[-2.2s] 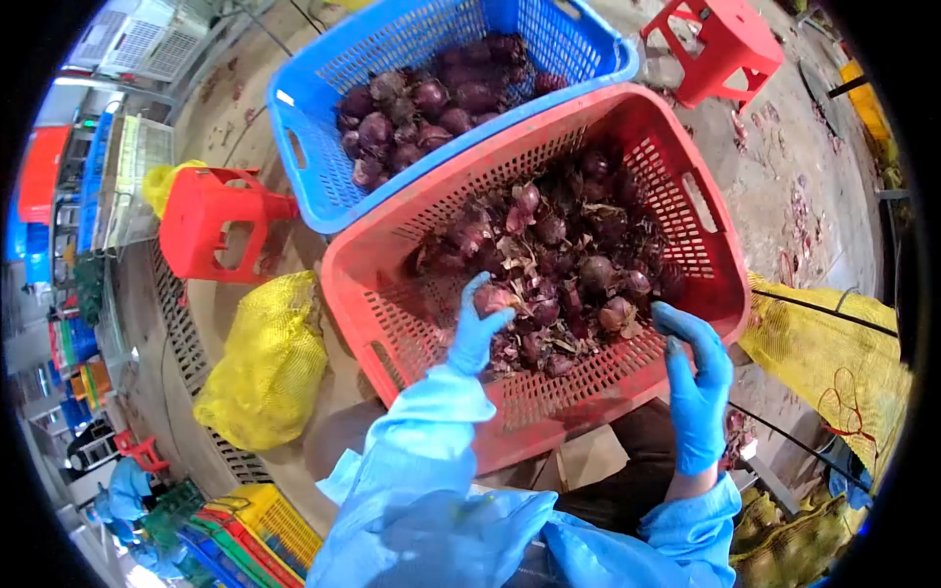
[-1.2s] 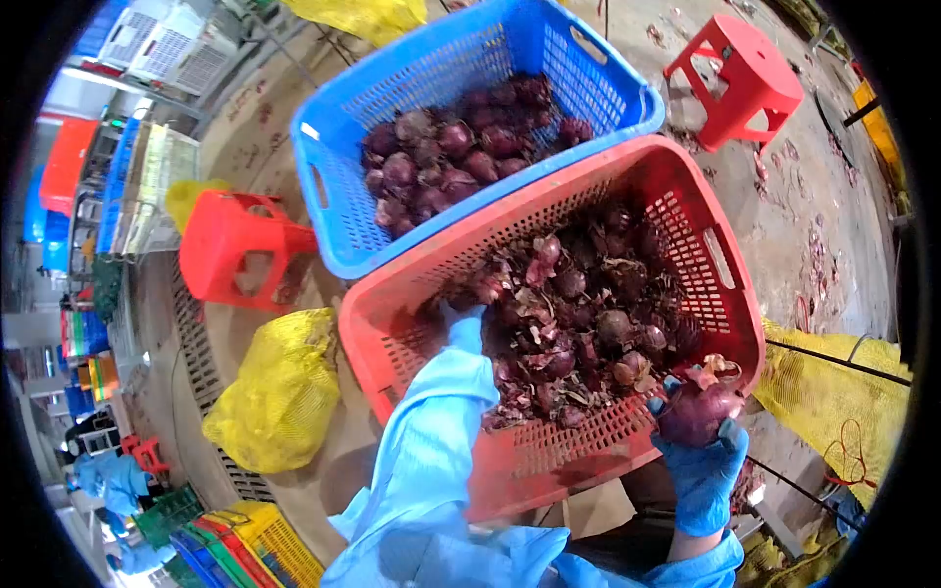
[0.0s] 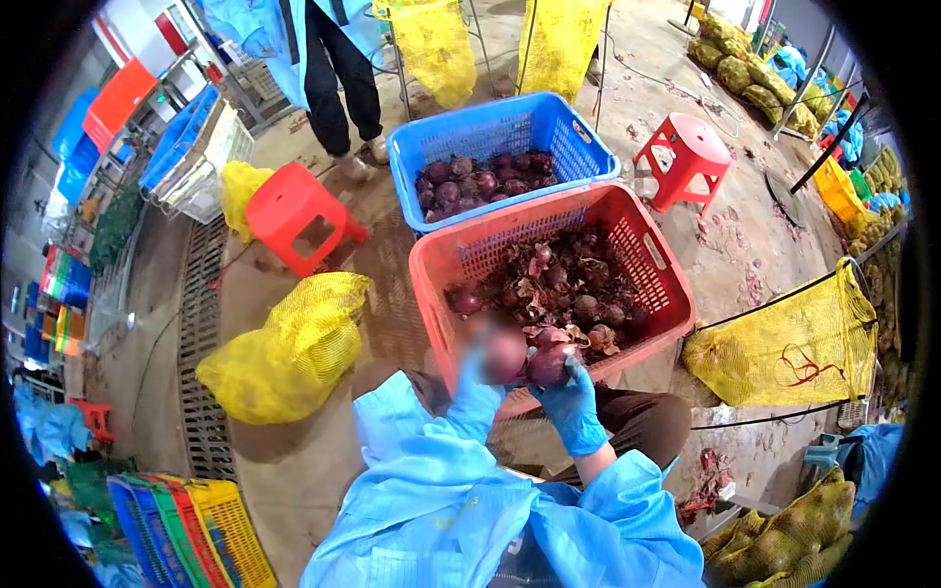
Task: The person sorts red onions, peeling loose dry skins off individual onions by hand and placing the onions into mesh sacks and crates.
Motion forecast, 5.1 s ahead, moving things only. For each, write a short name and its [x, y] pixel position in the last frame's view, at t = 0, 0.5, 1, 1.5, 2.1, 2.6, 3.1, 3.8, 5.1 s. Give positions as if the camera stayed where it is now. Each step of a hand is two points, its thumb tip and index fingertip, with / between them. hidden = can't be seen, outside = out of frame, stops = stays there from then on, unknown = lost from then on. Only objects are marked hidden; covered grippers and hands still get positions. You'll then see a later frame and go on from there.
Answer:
red onion: [551, 363] [545, 363] [538, 320] [894, 323] hidden hidden hidden hidden hidden
red onion: [500, 354] [483, 353] [464, 352] [476, 358] [682, 335] hidden hidden hidden hidden
red onion: [468, 300] [468, 300] [468, 300] [468, 300] [468, 300] [468, 300] [468, 300] [516, 319] [695, 349]
left hand: [486, 340]/[497, 329] [462, 340]/[478, 333] [438, 339]/[451, 329] [452, 339]/[466, 336] [655, 348]/[668, 320] [479, 317]/[486, 308] [489, 334]/[488, 328] [512, 312]/[515, 314] [625, 339]/[643, 348]
right hand: [577, 358]/[557, 342] [577, 352]/[549, 338] [568, 307]/[541, 296] unknown

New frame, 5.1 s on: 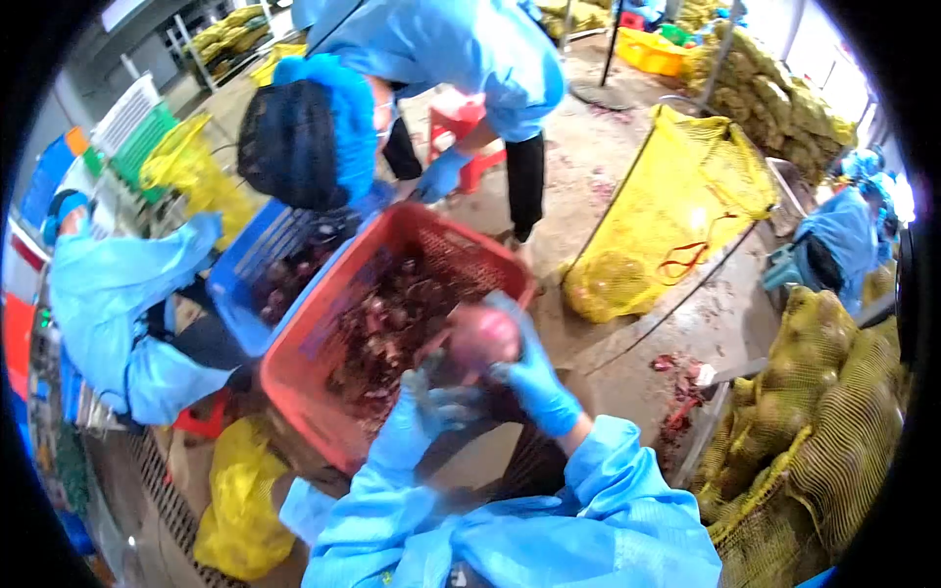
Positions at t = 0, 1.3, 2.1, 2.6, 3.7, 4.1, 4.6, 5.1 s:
red onion: hidden [433, 395] [267, 244] hidden hidden hidden hidden hidden
red onion: hidden hidden hidden [458, 391] [353, 342] [259, 250] [261, 263] [261, 263]
red onion: hidden hidden hidden hidden hidden hidden [421, 368] [378, 376]
left hand: [402, 375]/[448, 360] [443, 397]/[425, 396] [326, 302]/[329, 297] [463, 379]/[441, 374] [315, 342]/[325, 329] [335, 327]/[342, 326] [438, 375]/[417, 364] [379, 383]/[368, 362]
right hand: [487, 369]/[495, 301] [448, 333]/[435, 317] [447, 317]/[436, 299] [462, 322]/[451, 305] [388, 372]/[382, 316] [455, 309]/[454, 276] [458, 321]/[449, 292] [428, 337]/[417, 315]

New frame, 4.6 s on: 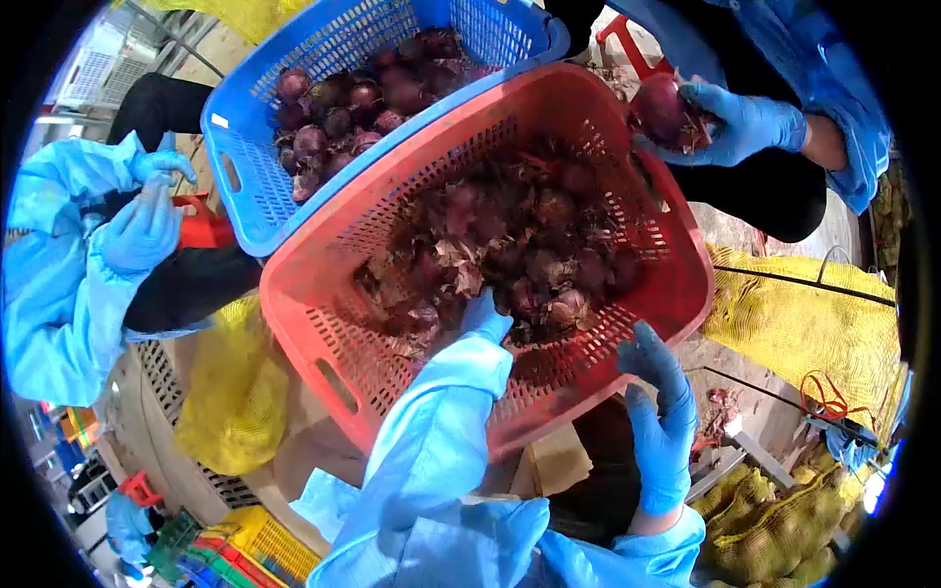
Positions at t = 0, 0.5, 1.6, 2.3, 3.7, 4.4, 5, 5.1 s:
red onion: [493, 298] [462, 394] [420, 397] hidden hidden hidden hidden hidden
brownish red onion: hidden hidden hidden hidden [549, 295] [318, 42] [380, 75] [380, 75]
left hand: [512, 319]/[488, 289] [465, 420]/[446, 352] [464, 426]/[438, 356] [549, 262]/[557, 241] [581, 313]/[570, 297] [332, 102]/[390, 92] [617, 288]/[617, 245] [632, 295]/[620, 247]
right hand: [637, 394]/[649, 336] [586, 407]/[587, 365] [557, 477]/[599, 415] [740, 401]/[745, 355] [743, 399]/[738, 354] [739, 395]/[745, 351] [752, 401]/[747, 360] [754, 403]/[751, 361]

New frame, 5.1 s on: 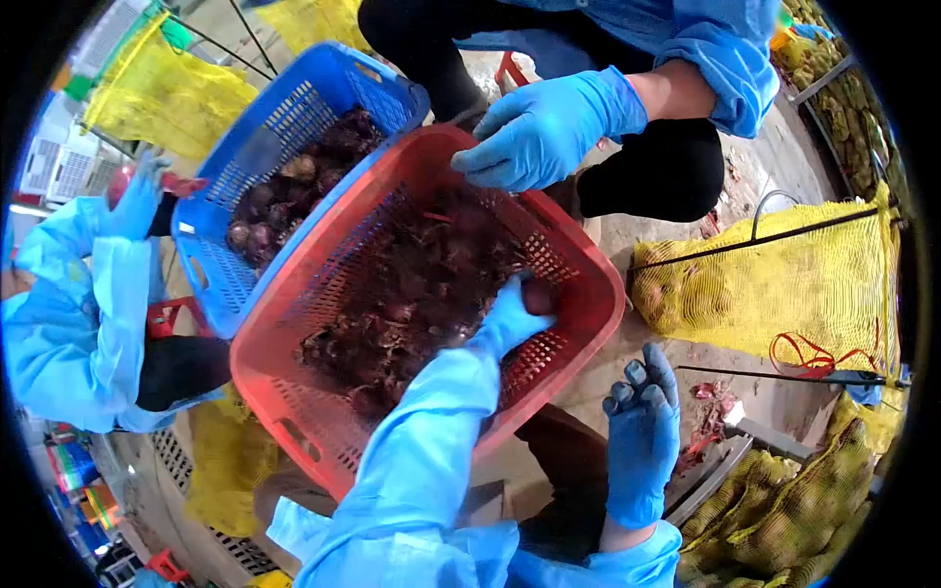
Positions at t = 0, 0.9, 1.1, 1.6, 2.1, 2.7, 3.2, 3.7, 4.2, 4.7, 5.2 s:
red onion: [538, 298] [404, 509] [464, 517] [899, 329] hidden hidden hidden hidden hidden hidden hidden
red onion: hidden hidden hidden hidden hidden [476, 334] [405, 420] hidden hidden hidden hidden
red onion: hidden hidden hidden hidden hidden hidden hidden hidden hidden [435, 378] [552, 428]
left hand: [550, 316]/[531, 274] [408, 537]/[371, 481] [450, 530]/[425, 483] [334, 445]/[331, 425] [436, 371]/[440, 356] [480, 330]/[485, 317] [383, 438]/[424, 400] [451, 314]/[457, 287] [511, 276]/[525, 258] [449, 418]/[434, 334] [413, 438]/[423, 410]
right hand: [658, 395]/[648, 351] [460, 453]/[394, 450] [531, 476]/[464, 447] unknown

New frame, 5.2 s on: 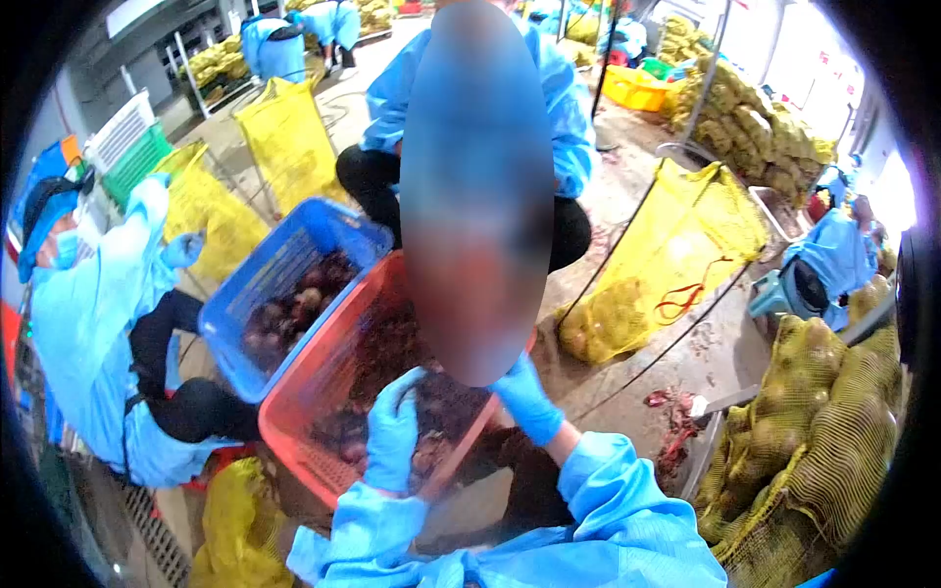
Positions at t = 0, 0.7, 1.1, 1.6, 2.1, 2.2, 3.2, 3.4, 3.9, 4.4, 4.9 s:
red onion: hidden hidden [438, 403] [427, 388] [421, 387] [434, 366] [554, 318] [554, 315] hidden hidden hidden
red onion: hidden hidden hidden hidden hidden hidden [485, 371] [456, 379] [411, 432] [388, 452] [468, 421]
left hand: [411, 393]/[415, 374] [408, 455]/[405, 451] [449, 400]/[436, 403] [444, 397]/[416, 375] [393, 381]/[425, 385] [377, 368]/[416, 371] [489, 384]/[478, 362] [445, 378]/[444, 371] [378, 416]/[400, 405] [358, 449]/[365, 424] [379, 453]/[387, 432]
right hand: [475, 368]/[486, 327] [521, 340]/[513, 313] [503, 333]/[499, 315] [494, 331]/[487, 312] [419, 402]/[410, 361] [440, 364]/[432, 339] [587, 312]/[548, 298] [584, 308]/[549, 297] [730, 292]/[729, 263] [640, 289]/[626, 264] [472, 439]/[476, 384]

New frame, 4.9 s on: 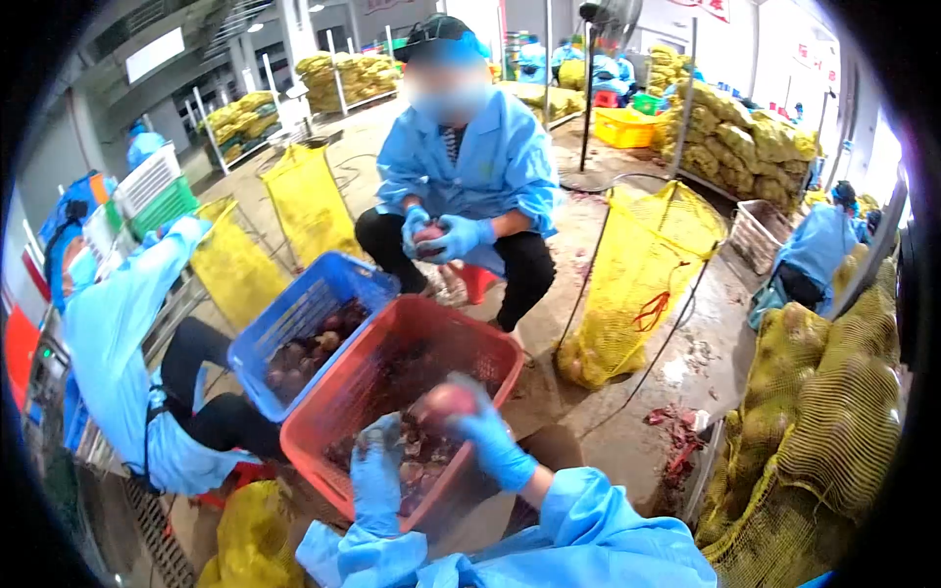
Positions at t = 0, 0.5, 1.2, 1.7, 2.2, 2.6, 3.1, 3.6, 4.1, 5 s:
red onion: hidden hidden hidden [436, 416] [392, 398] [383, 413] [392, 418] [428, 435] [411, 437] [400, 385]
left hand: [376, 431]/[385, 417] [346, 468]/[347, 459] [423, 485]/[421, 482] [438, 413]/[421, 408] [421, 412]/[387, 387] [367, 420]/[357, 398] [376, 421]/[369, 405] [439, 409]/[448, 397] [424, 418]/[434, 408] [372, 374]/[394, 372]
right hand: [450, 420]/[456, 379] [660, 224]/[662, 202] [432, 356]/[421, 347] [464, 348]/[455, 342] [427, 384]/[420, 371] [395, 422]/[384, 383] [403, 440]/[385, 390] [428, 469]/[427, 410] [414, 477]/[410, 419] [476, 387]/[470, 371]

